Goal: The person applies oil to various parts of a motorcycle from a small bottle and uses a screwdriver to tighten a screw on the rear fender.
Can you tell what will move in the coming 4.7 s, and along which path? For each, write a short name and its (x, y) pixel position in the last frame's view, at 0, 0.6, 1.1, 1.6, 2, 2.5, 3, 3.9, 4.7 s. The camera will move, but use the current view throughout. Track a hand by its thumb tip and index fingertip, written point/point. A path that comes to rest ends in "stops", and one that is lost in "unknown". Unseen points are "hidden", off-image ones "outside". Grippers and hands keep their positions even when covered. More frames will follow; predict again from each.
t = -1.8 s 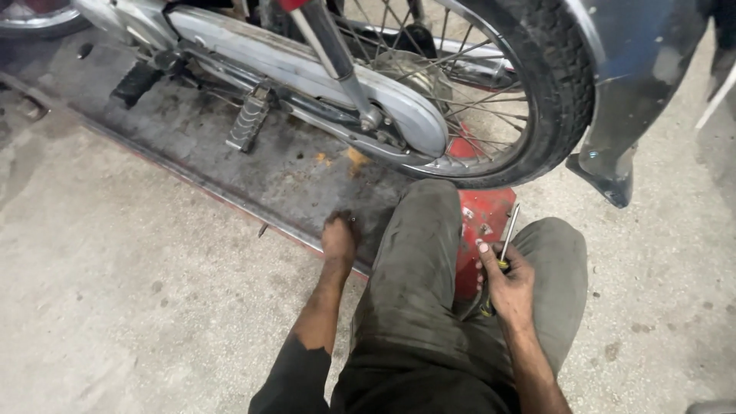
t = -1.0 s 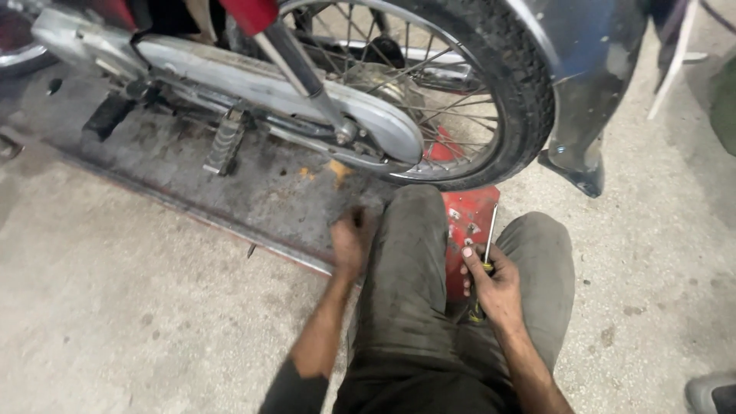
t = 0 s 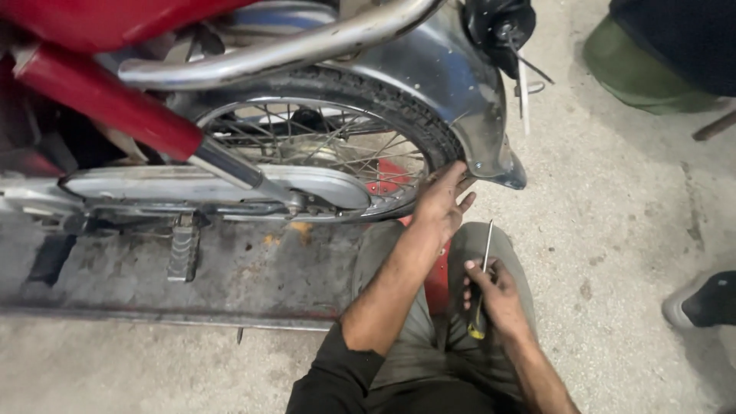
screwdriver with black and yellow handle: (482, 279) (512, 253) (496, 233) (501, 232) (511, 231) (524, 223) (507, 235) stops
small metal wrench: hidden hidden (448, 178) (446, 179) (447, 178) (448, 178) (448, 177) (466, 183) (466, 186)
left hand: (466, 165)/(460, 164) (466, 166)/(464, 162) (470, 174)/(469, 160) (477, 174)/(471, 163) (475, 175)/(469, 159) (475, 170)/(474, 160) (476, 169)/(475, 162) (470, 164)/(467, 167) (468, 168)/(466, 168)
right hand: (469, 263)/(473, 265) (510, 258)/(507, 248) (489, 248)/(495, 219) (498, 250)/(498, 219) (508, 245)/(506, 215) (525, 234)/(536, 233) (513, 237)/(501, 242) (505, 249)/(523, 244) (506, 248)/(521, 251)

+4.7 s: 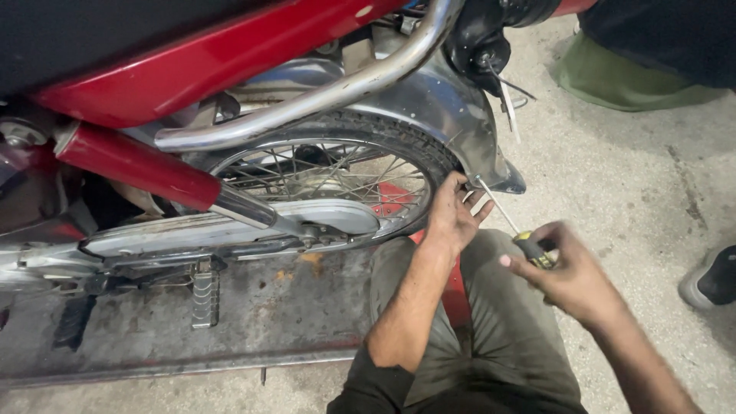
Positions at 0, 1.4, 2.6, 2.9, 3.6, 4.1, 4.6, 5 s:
screwdriver with black and yellow handle: (519, 236) (518, 236) (513, 226) (515, 235) (518, 231) (509, 228) (516, 231) (516, 254)
left hand: (466, 178)/(464, 178) (468, 181)/(469, 183) (466, 180)/(468, 181) (466, 179)/(470, 178) (464, 175)/(470, 174) (462, 175)/(469, 173) (465, 174)/(468, 174) (478, 264)/(465, 262)
right hand: (515, 248)/(530, 248) (523, 244)/(533, 236) (515, 248)/(514, 220) (515, 242)/(506, 221) (521, 250)/(521, 228) (513, 250)/(510, 222) (523, 244)/(517, 223) (523, 271)/(519, 245)

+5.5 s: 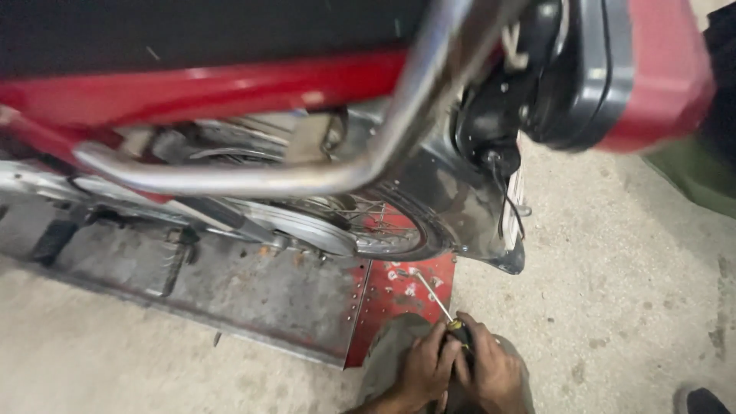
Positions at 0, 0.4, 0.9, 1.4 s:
screwdriver with black and yellow handle: (453, 323) (457, 346) outside outside
left hand: (455, 341)/(453, 335) (456, 364)/(456, 365) outside outside
right hand: (454, 347)/(463, 314) (461, 376)/(461, 336) outside outside

